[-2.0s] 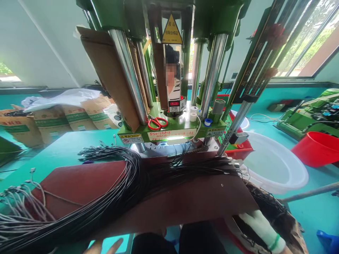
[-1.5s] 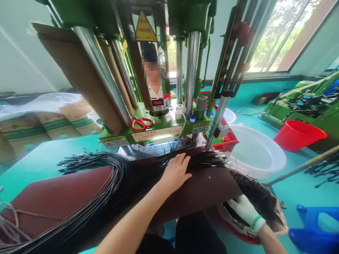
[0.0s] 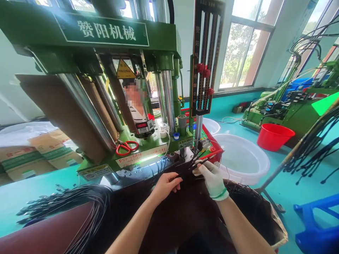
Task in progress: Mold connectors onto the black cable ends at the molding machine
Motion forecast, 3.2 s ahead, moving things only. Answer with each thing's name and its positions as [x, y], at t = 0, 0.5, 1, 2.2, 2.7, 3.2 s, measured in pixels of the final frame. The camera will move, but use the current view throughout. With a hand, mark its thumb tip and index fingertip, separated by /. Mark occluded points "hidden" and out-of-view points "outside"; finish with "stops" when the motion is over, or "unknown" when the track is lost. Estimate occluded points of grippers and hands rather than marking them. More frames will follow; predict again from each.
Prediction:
bunch of black cables with bare metal plugs: [188, 168] [191, 169] [192, 171] [205, 187] stops
left hand: [183, 178]/[180, 184] [183, 175]/[183, 183] [183, 173]/[183, 183] [188, 182]/[186, 180] [186, 180]/[185, 181] [186, 178]/[187, 180]
right hand: [199, 165]/[197, 163] [203, 161]/[205, 160] [205, 162]/[205, 161] [211, 184]/[204, 179] stops

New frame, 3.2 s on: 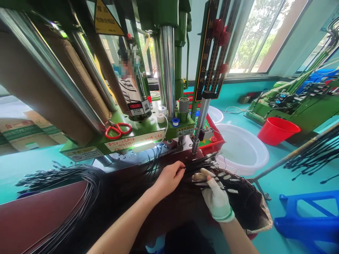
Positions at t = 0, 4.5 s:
large bundle of long black cables: [77, 229] [47, 211]
left hand: [182, 169]/[184, 170] outside

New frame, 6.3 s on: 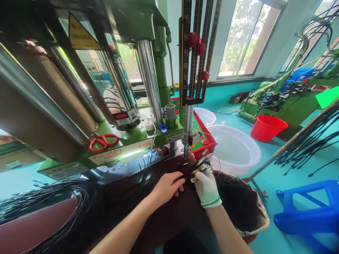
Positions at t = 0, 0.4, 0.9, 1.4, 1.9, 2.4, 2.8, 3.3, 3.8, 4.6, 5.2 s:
bunch of black cables with bare metal plugs: [191, 174] [191, 174] [192, 178] [193, 184] [187, 213] [183, 213] [159, 202] [162, 201] [182, 191] [159, 189] [173, 191]
metal connector holder bar: hidden hidden hidden hidden hidden hidden [168, 152] [172, 166] [191, 172] [187, 173] [184, 175]
left hand: [184, 180]/[185, 184] [183, 180]/[184, 185] [187, 184]/[184, 190] [188, 193]/[183, 201] [192, 216]/[194, 229] [192, 209]/[193, 214] [165, 199]/[167, 203] [168, 199]/[168, 203] [191, 193]/[184, 196] [166, 181]/[168, 187] [184, 190]/[181, 199]
right hand: [195, 171]/[198, 167] [204, 167]/[208, 160] [198, 170]/[198, 166] [202, 169]/[195, 165] [189, 189]/[174, 173] [169, 190]/[161, 185] [170, 159]/[165, 155] [182, 176]/[182, 177] [197, 182]/[192, 186] [194, 183]/[189, 179] [191, 187]/[187, 175]

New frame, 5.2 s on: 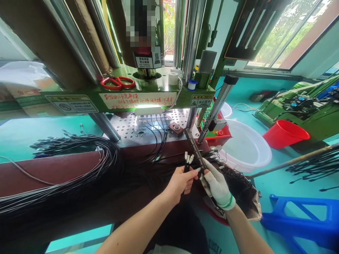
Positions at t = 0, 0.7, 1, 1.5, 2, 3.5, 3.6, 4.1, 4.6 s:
bunch of black cables with bare metal plugs: [189, 168] [177, 165] [186, 169] [185, 170] [187, 170] [181, 171] stops
metal connector holder bar: [199, 157] [202, 157] [196, 155] [190, 156] [190, 155] [187, 160] stops
left hand: [200, 170]/[195, 177] [183, 160]/[183, 164] [193, 169]/[190, 173] [191, 169]/[189, 175] [190, 163]/[188, 175] [181, 159]/[179, 166] [179, 157]/[179, 165] [175, 155]/[173, 165] [174, 154]/[172, 166]
right hand: [206, 169]/[201, 158] [209, 167]/[205, 156] [206, 167]/[201, 156] [201, 171]/[197, 158] [204, 170]/[198, 160] [198, 172]/[194, 161] stops

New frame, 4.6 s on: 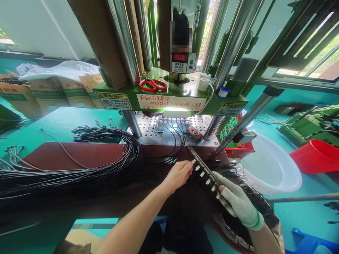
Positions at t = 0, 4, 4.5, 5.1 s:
bunch of black cables with bare metal plugs: [199, 179] [197, 173] stops
metal connector holder bar: [172, 119] hidden hidden [173, 132]
bunch of black cables with molded connectors: [179, 142] [179, 139] [180, 142] [182, 153]
left hand: [194, 162]/[190, 173] [180, 135]/[183, 135] [174, 130]/[183, 134] [189, 152]/[190, 157]

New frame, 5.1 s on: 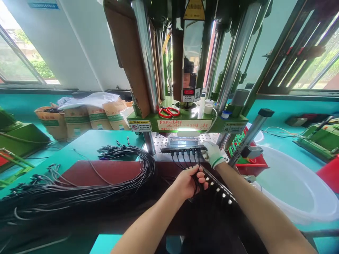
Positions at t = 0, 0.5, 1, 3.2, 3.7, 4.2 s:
bunch of black cables with bare metal plugs: [212, 195] [212, 195] [212, 195] [192, 157] [190, 156] [190, 153]
metal connector holder bar: [220, 186] [220, 186] [220, 186] hidden [189, 141] [187, 139]
metal connector holder bar: [184, 150] [201, 157] [199, 159] hidden hidden hidden
bunch of black cables with molded connectors: [194, 169] [121, 149] [133, 153] hidden hidden hidden
left hand: [200, 168]/[202, 172] [120, 141]/[121, 146] unknown
right hand: [204, 143]/[202, 144] [220, 154]/[219, 155] [218, 168]/[215, 164] unknown

